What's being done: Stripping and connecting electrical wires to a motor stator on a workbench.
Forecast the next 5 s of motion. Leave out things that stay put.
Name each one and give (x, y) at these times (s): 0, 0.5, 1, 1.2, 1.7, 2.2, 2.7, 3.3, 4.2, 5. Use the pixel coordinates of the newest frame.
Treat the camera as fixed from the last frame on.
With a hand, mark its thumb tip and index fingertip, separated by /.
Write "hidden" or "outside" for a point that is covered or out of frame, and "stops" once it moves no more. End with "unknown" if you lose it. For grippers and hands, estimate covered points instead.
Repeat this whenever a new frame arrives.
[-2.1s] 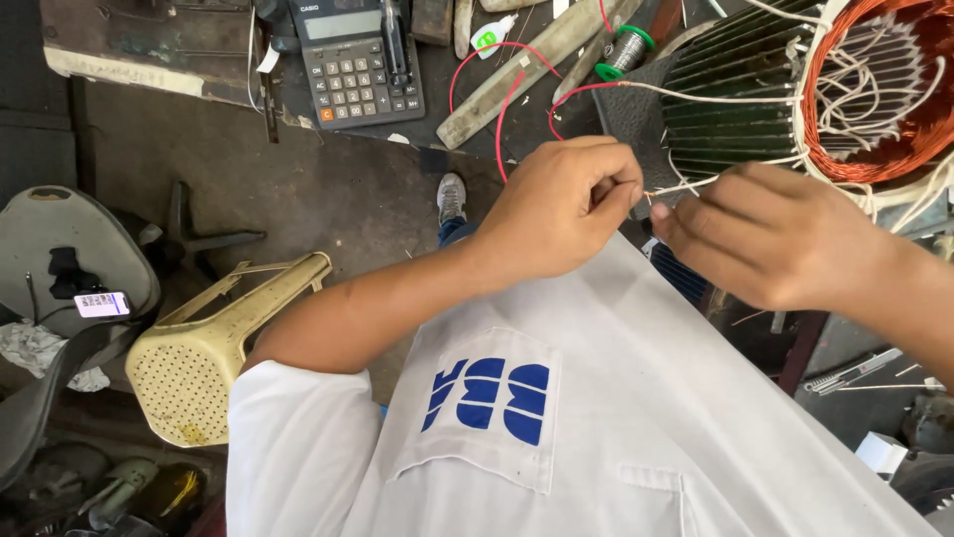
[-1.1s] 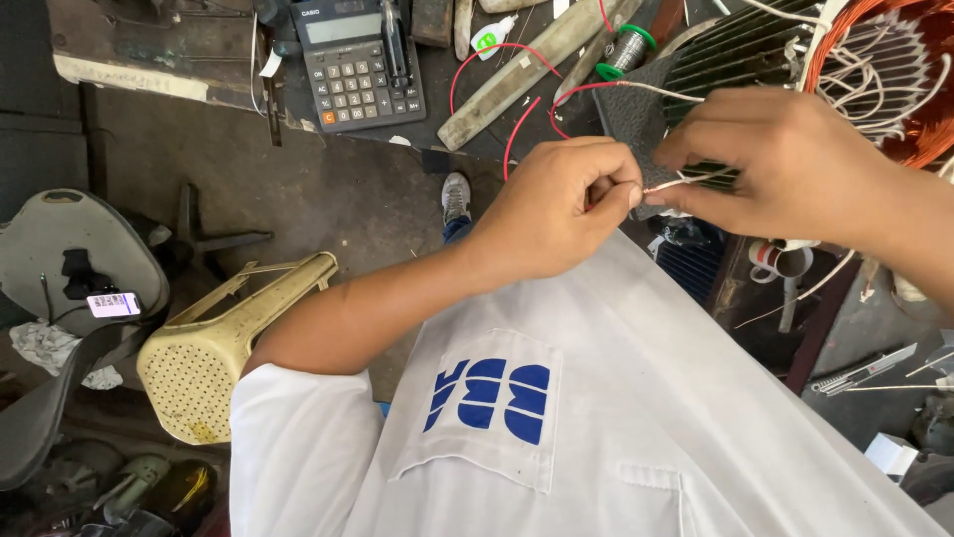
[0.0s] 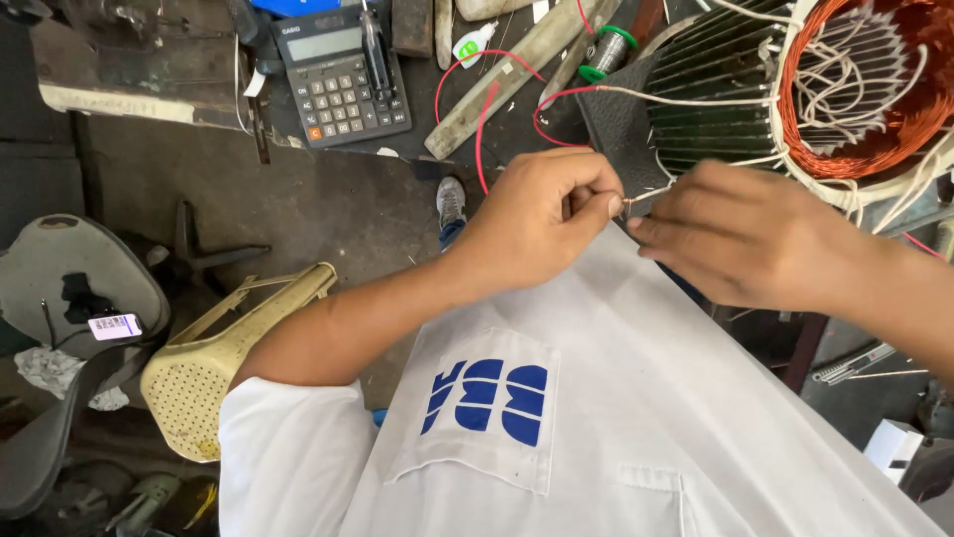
red wire piece: (479, 154) (480, 147) (479, 139) (482, 137) (482, 139) (492, 147) (476, 132) (492, 135) (510, 147) (500, 140)
white sleeved stator lead: (678, 183) (693, 176) (708, 169) (694, 172) (656, 182) (682, 173) (707, 165) (692, 181) (675, 204) (682, 220)
left hand: (615, 196)/(607, 214) (610, 198)/(600, 215) (611, 191)/(605, 207) (610, 192)/(604, 206) (618, 187)/(614, 203) (628, 196)/(612, 214) (621, 193)/(616, 207) (633, 192)/(625, 206) (645, 206)/(628, 226) (641, 214)/(621, 234)
right hand: (651, 249)/(645, 227) (627, 196)/(655, 205) (652, 199)/(642, 183) (637, 205)/(671, 209) (674, 222)/(665, 194) (638, 184)/(690, 209) (652, 198)/(648, 180) (683, 211)/(671, 171) (657, 193)/(688, 185) (673, 229)/(679, 215)

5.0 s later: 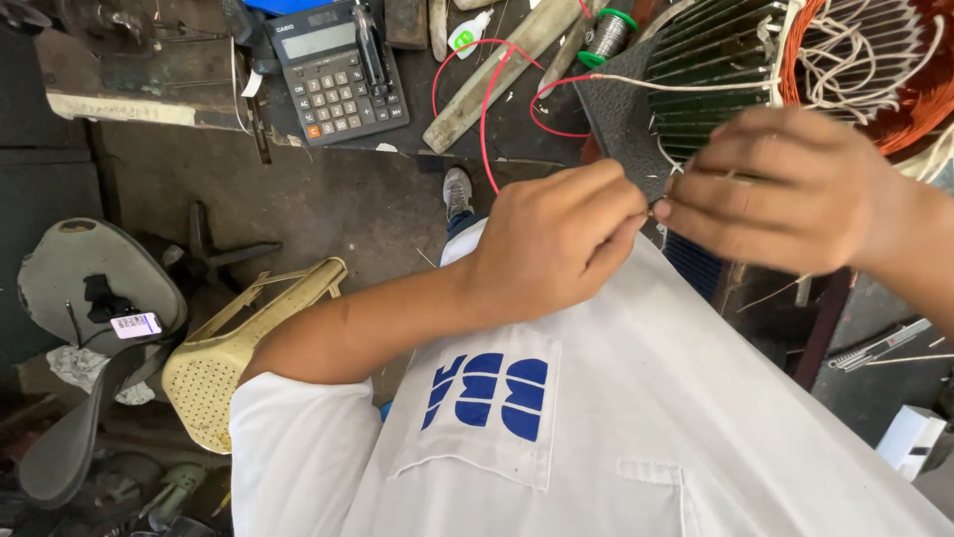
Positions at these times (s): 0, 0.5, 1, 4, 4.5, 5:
red wire piece: (483, 142) (514, 152) (568, 310) (608, 362) (509, 168) (479, 127)
white sleeved stator lead: (673, 216) (678, 226) (683, 188) (751, 215) (691, 171) (679, 163)
wire stripper with tan handles: hidden hidden hidden hidden (748, 377) (699, 345)
left hand: (630, 211)/(610, 232) (658, 226)/(644, 232) (608, 260)/(613, 253) (714, 344)/(719, 310) (608, 228)/(607, 240) (587, 194)/(582, 221)
right hand: (664, 225)/(670, 210) (681, 252)/(679, 213) outside unknown

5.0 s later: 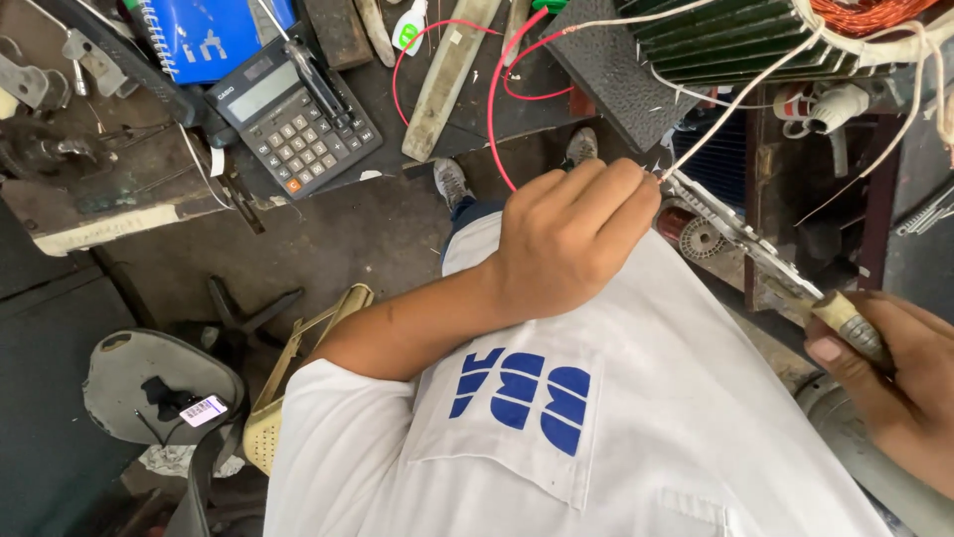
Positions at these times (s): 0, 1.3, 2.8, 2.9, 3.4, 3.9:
red wire piece: (492, 134) (500, 117) (579, 112) (589, 115) (568, 110) (546, 106)
white sleeved stator lead: (738, 101) (742, 80) (742, 76) (743, 74) (734, 74) (759, 74)
wire stripper with tan handles: (783, 272) (667, 215) (634, 176) (632, 170) (623, 160) (673, 177)
left hand: (637, 169)/(637, 198) (637, 160)/(626, 189) (642, 156)/(648, 171) (644, 156)/(647, 171) (631, 151)/(638, 159) (662, 154)/(667, 160)
right hand: (822, 336)/(818, 327) (654, 241)/(659, 242) (596, 184)/(607, 186) (590, 179)/(590, 174) (588, 171)/(587, 169) (663, 200)/(679, 204)

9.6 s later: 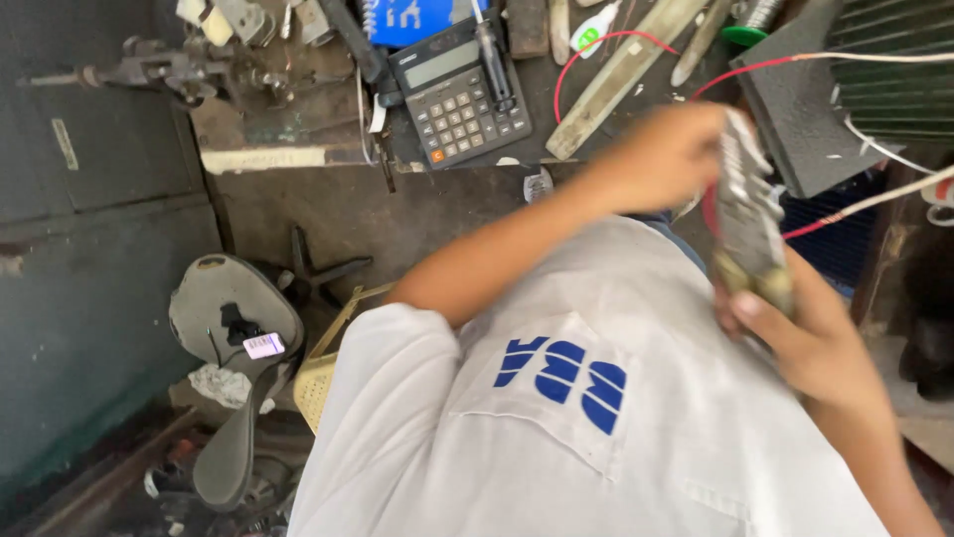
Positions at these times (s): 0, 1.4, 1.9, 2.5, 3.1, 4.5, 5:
red wire piece: (713, 221) (686, 172) (686, 172) (686, 172) (668, 161) (688, 160) (685, 146)
white sleeved stator lead: (902, 191) (902, 191) (902, 191) (902, 191) (905, 153) (915, 160) (931, 150)
wire stripper with tan handles: (750, 224) (678, 82) stops
combination pliers with yellowish handles: hidden hidden hidden (736, 249) (847, 303) (813, 262) (874, 233)
right hand: (735, 298)/(723, 274) (616, 211)/(640, 178) (578, 157)/(574, 149) (685, 305)/(690, 313) (851, 352)/(821, 315) (798, 291)/(814, 297) unknown

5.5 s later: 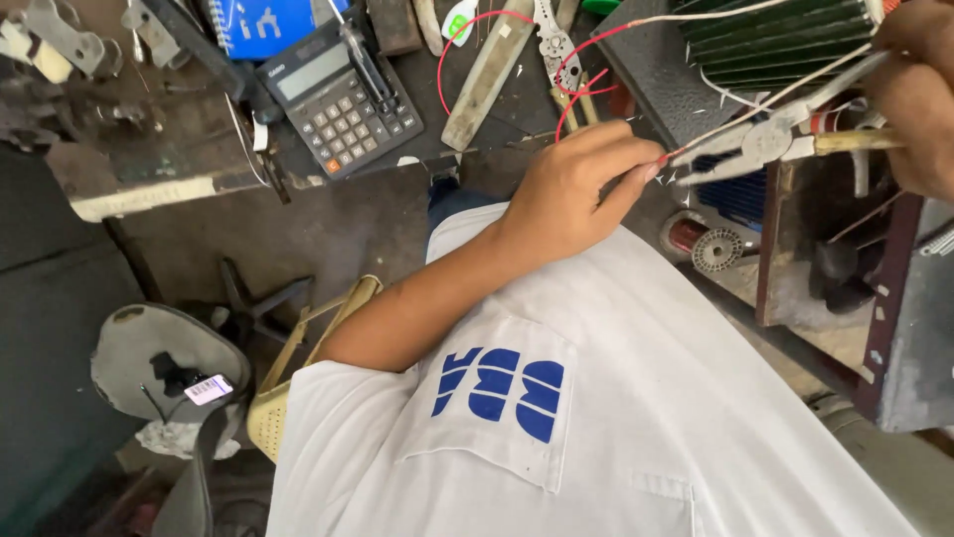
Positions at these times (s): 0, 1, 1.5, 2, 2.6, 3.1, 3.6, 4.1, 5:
red wire piece: (560, 127) (581, 126) (576, 118) (596, 224) (608, 216) stops
combination pliers with yellowish handles: (797, 137) (772, 126) (762, 222) (753, 313) (627, 285) (491, 126) (435, 54) stops
red wire piece: (458, 30) (458, 30) (458, 30) (458, 30) (458, 30) (458, 30) (458, 30) outside (908, 378)
white lead with red wire extension: (622, 28) (622, 28) (622, 28) (622, 28) (622, 28) outside (615, 30) stops
left hand: (647, 164)/(657, 167) (698, 160)/(678, 139) (679, 171)/(688, 136) (689, 185)/(698, 191) (614, 87)/(626, 80) outside/(483, 2) (420, 23)/(424, 16) outside (870, 390)/(847, 363)
right hand: (885, 74)/(880, 55) (849, 99)/(853, 76) unknown

